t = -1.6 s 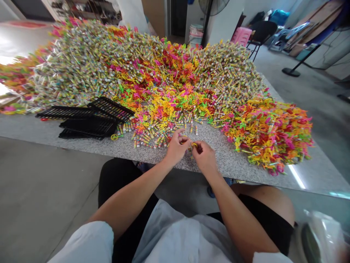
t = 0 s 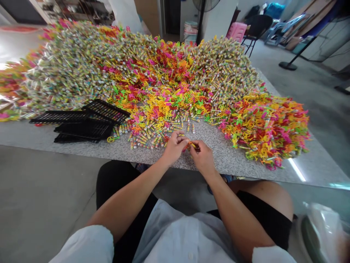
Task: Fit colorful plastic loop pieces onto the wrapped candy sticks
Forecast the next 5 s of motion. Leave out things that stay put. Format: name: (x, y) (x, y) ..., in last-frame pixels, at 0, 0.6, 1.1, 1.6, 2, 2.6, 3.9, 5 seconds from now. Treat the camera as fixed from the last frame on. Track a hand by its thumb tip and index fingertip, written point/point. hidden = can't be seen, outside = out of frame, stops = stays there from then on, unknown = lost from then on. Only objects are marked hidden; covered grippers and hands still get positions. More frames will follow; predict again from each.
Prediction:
yellow-orange plastic loop piece: (192, 145) (193, 144) (192, 145) (195, 145) (193, 143) (193, 145) (273, 106) hidden
left hand: (189, 140)/(184, 133) (190, 142)/(185, 131) (189, 142)/(186, 133) (192, 143)/(186, 131) (193, 144)/(193, 143) (193, 145)/(192, 145) (166, 126)/(166, 125) (163, 118)/(161, 108)
right hand: (192, 146)/(190, 142) (193, 145)/(191, 142) (192, 148)/(189, 143) (194, 146)/(192, 143) (196, 146)/(194, 142) (196, 145)/(194, 145) (270, 101)/(274, 99) (203, 146)/(205, 144)

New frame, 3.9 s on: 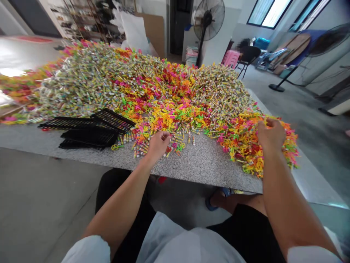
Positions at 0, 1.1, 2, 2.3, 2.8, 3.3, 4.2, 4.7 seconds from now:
pink plastic loop piece: hidden hidden hidden hidden hidden (190, 160) (207, 156) (210, 160)
wrapped candy stick: hidden (205, 157) (202, 156) (200, 156) (199, 156) (196, 157) (199, 154) hidden
left hand: (171, 137)/(171, 136) (168, 129)/(167, 121) (165, 129)/(166, 123) (166, 135)/(172, 128) (174, 148)/(177, 145) (191, 163)/(192, 159) (194, 153)/(193, 153) (203, 158)/(204, 158)
right hand: (263, 120)/(266, 119) (204, 157)/(206, 156) (203, 158)/(204, 157) (203, 159)/(203, 157) (202, 159)/(202, 157) (194, 163)/(192, 158) (210, 156)/(208, 157) (215, 159)/(212, 163)

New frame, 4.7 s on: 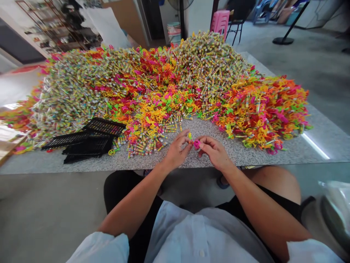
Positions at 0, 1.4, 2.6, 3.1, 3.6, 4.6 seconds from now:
pink plastic loop piece: (197, 145) (193, 142) (191, 145) stops
green plastic loop piece: hidden (190, 153) (186, 150) (184, 152) (182, 151) (191, 153)
left hand: (191, 145)/(193, 144) (194, 150)/(191, 144) (193, 150)/(193, 150) (191, 151)/(192, 152) (190, 149)/(189, 154) (190, 146)/(190, 151)
right hand: (200, 143)/(199, 147) (196, 142)/(195, 139) (193, 146)/(190, 142) (193, 148)/(190, 143) (193, 148)/(189, 143) (196, 143)/(195, 149)

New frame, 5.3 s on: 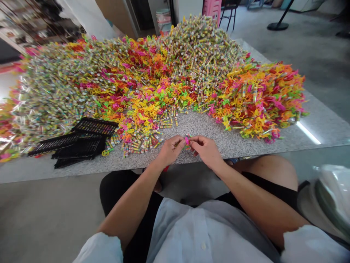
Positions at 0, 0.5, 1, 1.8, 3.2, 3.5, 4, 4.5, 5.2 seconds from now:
left hand: (186, 142)/(185, 146) (186, 143)/(187, 147) (187, 144)/(186, 149) (188, 146)/(185, 151) (184, 142)/(183, 147) (186, 145)/(187, 148) (189, 149)/(189, 144) (188, 147)/(190, 148) (189, 145)/(188, 146)
right hand: (191, 142)/(188, 141) (191, 140)/(191, 144) (190, 143)/(191, 145) (190, 146)/(191, 148) (189, 142)/(187, 145) (188, 142)/(189, 146) (189, 143)/(188, 143) (190, 143)/(188, 141) (191, 142)/(186, 141)

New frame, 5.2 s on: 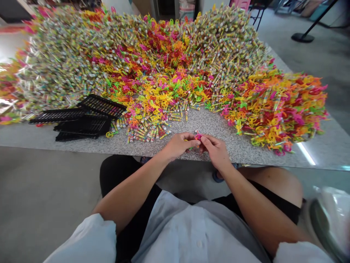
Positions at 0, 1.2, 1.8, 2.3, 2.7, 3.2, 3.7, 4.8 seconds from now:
pink plastic loop piece: (199, 137) (198, 137) (199, 141) (200, 144) (200, 147) (199, 146) (200, 141) (215, 121)
green plastic loop piece: (188, 141) (189, 140) (190, 143) hidden hidden hidden hidden (203, 124)
left hand: (200, 142)/(198, 143) (200, 141)/(200, 140) (200, 145)/(202, 147) (198, 146)/(202, 142) (199, 149)/(203, 145) (199, 148)/(204, 144) (199, 143)/(204, 139) (217, 129)/(223, 121)
right hand: (203, 138)/(197, 136) (203, 138)/(199, 136) (202, 144)/(199, 140) (204, 149)/(199, 140) (204, 150)/(198, 143) (205, 148)/(202, 145) (206, 144)/(200, 140) (220, 125)/(215, 125)

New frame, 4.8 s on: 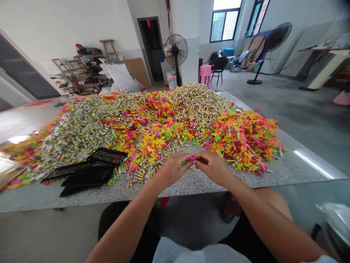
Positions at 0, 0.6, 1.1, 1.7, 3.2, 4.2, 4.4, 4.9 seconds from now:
pink plastic loop piece: (191, 159) (195, 161) (195, 162) (194, 166) (196, 168) (195, 167) (195, 169) (194, 175)
green plastic loop piece: (184, 162) (184, 166) (185, 168) (186, 171) (187, 170) (188, 173) (188, 173) hidden
left hand: (193, 164)/(197, 158) (192, 165)/(189, 162) (194, 166)/(191, 163) (195, 170)/(192, 168) (194, 171)/(195, 169) (194, 172)/(196, 169) (193, 172)/(195, 171) (191, 179)/(193, 176)
right hand: (195, 161)/(193, 162) (199, 161)/(196, 163) (198, 166)/(196, 165) (198, 168)/(195, 169) (199, 166)/(197, 172) (199, 172)/(196, 172) (197, 176)/(193, 171) (197, 183)/(193, 172)

